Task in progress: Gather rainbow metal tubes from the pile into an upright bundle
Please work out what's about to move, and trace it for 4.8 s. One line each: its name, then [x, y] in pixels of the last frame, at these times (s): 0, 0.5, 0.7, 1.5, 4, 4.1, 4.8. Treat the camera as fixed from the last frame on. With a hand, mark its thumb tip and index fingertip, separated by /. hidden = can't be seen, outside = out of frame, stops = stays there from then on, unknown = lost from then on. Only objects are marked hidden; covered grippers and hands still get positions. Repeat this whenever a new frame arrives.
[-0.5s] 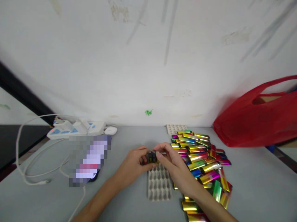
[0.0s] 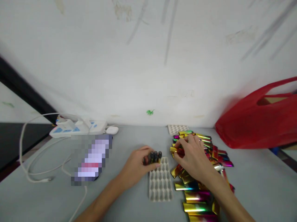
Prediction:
red and gold metal tube: [177, 150] [173, 146] [172, 148] hidden [164, 154] [164, 154] [163, 157]
right hand: [177, 150]/[177, 148] [167, 148]/[170, 148] [165, 146]/[165, 147] unknown

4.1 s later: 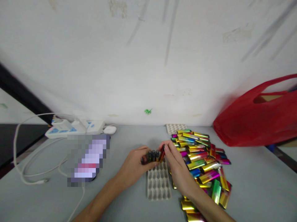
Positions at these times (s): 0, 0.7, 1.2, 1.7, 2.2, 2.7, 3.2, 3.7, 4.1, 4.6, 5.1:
red and gold metal tube: hidden hidden hidden [180, 155] [176, 164] [172, 160] stops
blue and gold metal tube: hidden hidden hidden hidden hidden hidden [178, 154] [173, 140] [176, 144] [179, 144] [178, 150]
right hand: [166, 146]/[160, 151] [164, 151]/[159, 149] [164, 148]/[159, 149] [175, 158]/[172, 158] [172, 168]/[173, 164] [183, 189]/[177, 176] [175, 160]/[181, 159] [174, 137]/[169, 136] [171, 146]/[170, 142] [180, 138]/[182, 153] [175, 142]/[181, 158]

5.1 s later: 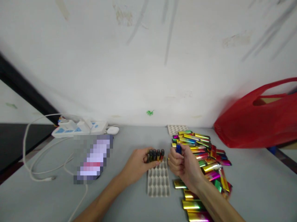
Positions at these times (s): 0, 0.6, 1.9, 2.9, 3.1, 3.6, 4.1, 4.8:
red and gold metal tube: [173, 159] [173, 159] [173, 159] hidden hidden [177, 158] [176, 160] [188, 141]
blue and gold metal tube: [179, 150] [177, 151] hidden [166, 151] [167, 152] hidden hidden hidden
left hand: [161, 163]/[158, 158] [161, 163]/[158, 158] [160, 163]/[158, 159] [160, 163]/[157, 158] [159, 163]/[157, 158] [159, 165]/[158, 155] [158, 166]/[158, 155] [158, 174]/[156, 155]

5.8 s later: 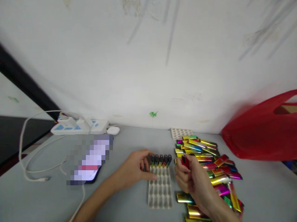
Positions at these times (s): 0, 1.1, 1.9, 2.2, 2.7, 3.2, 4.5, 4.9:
red and gold metal tube: [185, 162] [183, 161] [185, 162] [183, 160] [180, 165] [156, 174] hidden hidden
left hand: [159, 182]/[158, 160] [161, 181]/[157, 163] [161, 180]/[155, 166] stops
right hand: [182, 153]/[187, 172] [182, 150]/[182, 171] [182, 151]/[186, 172] [182, 149]/[178, 163] [178, 158]/[178, 159] [160, 184]/[156, 171] [181, 166]/[176, 161] [180, 159]/[179, 158]

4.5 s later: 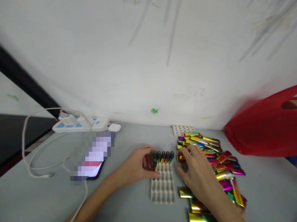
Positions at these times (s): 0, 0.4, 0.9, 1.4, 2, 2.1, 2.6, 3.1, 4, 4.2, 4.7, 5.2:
magenta and gold metal tube: [181, 158] [183, 156] [188, 144] [194, 149] [192, 155] [192, 155] [188, 155] [187, 156] [188, 156] [188, 155] [190, 159] [166, 171]
left hand: [162, 180]/[157, 163] [161, 179]/[158, 163] [162, 179]/[160, 158] [163, 179]/[161, 154] [163, 180]/[160, 157] [163, 180]/[160, 158] [162, 179]/[161, 158] [163, 180]/[160, 160] [162, 179]/[160, 159] [162, 179]/[160, 158] [162, 179]/[160, 159] [162, 178]/[160, 161]
right hand: [182, 162]/[178, 157] [181, 155]/[180, 155] [190, 141]/[191, 149] [185, 151]/[186, 151] [190, 144]/[194, 163] [189, 145]/[193, 164] [184, 146]/[186, 162] [186, 145]/[186, 165] [186, 145]/[185, 166] [188, 144]/[181, 162] [185, 152]/[182, 162] [166, 179]/[161, 167]

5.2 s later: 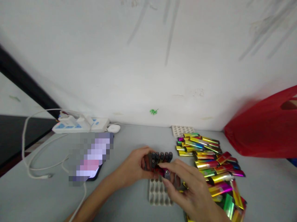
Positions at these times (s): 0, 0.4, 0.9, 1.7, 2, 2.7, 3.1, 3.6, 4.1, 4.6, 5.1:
magenta and gold metal tube: [163, 173] [161, 173] [159, 167] [158, 168] [157, 167] hidden hidden hidden hidden hidden hidden
right hand: [165, 181]/[159, 168] [161, 182]/[156, 171] [163, 175]/[155, 164] [161, 177]/[152, 166] [163, 176]/[154, 166] [191, 149]/[190, 140] [194, 151]/[190, 144] [186, 146]/[189, 148] [187, 151]/[181, 147] [186, 146]/[174, 156] [185, 146]/[176, 160]

